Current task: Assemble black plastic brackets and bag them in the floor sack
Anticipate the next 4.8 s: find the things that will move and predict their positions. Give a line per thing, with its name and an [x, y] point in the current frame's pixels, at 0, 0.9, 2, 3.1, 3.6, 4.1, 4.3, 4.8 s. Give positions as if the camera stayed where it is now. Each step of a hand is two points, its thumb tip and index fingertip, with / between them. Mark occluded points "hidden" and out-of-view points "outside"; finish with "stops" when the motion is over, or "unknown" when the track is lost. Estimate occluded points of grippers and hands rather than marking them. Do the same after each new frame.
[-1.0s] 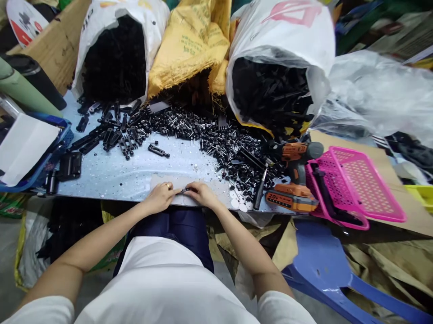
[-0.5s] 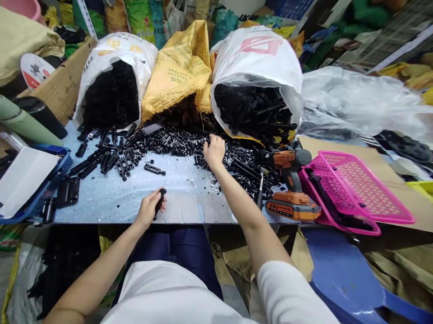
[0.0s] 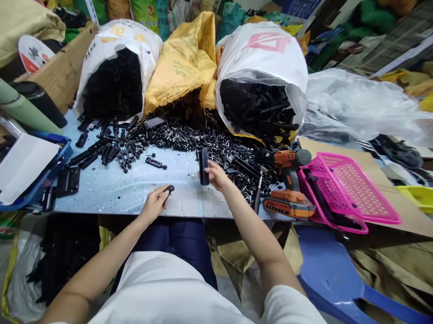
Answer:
black plastic bracket housing: [204, 167] [182, 200] [177, 201] [175, 197] stops
left hand: [169, 191]/[171, 185] [170, 194]/[172, 183] [175, 202]/[187, 198] [174, 199]/[180, 192] [174, 198]/[181, 191] [174, 198]/[180, 190] [174, 198]/[179, 191] [178, 200]/[179, 190]
right hand: [205, 167]/[201, 160] [181, 186]/[174, 176] [222, 166]/[224, 157] [251, 132]/[256, 135] [244, 137]/[252, 136] unknown

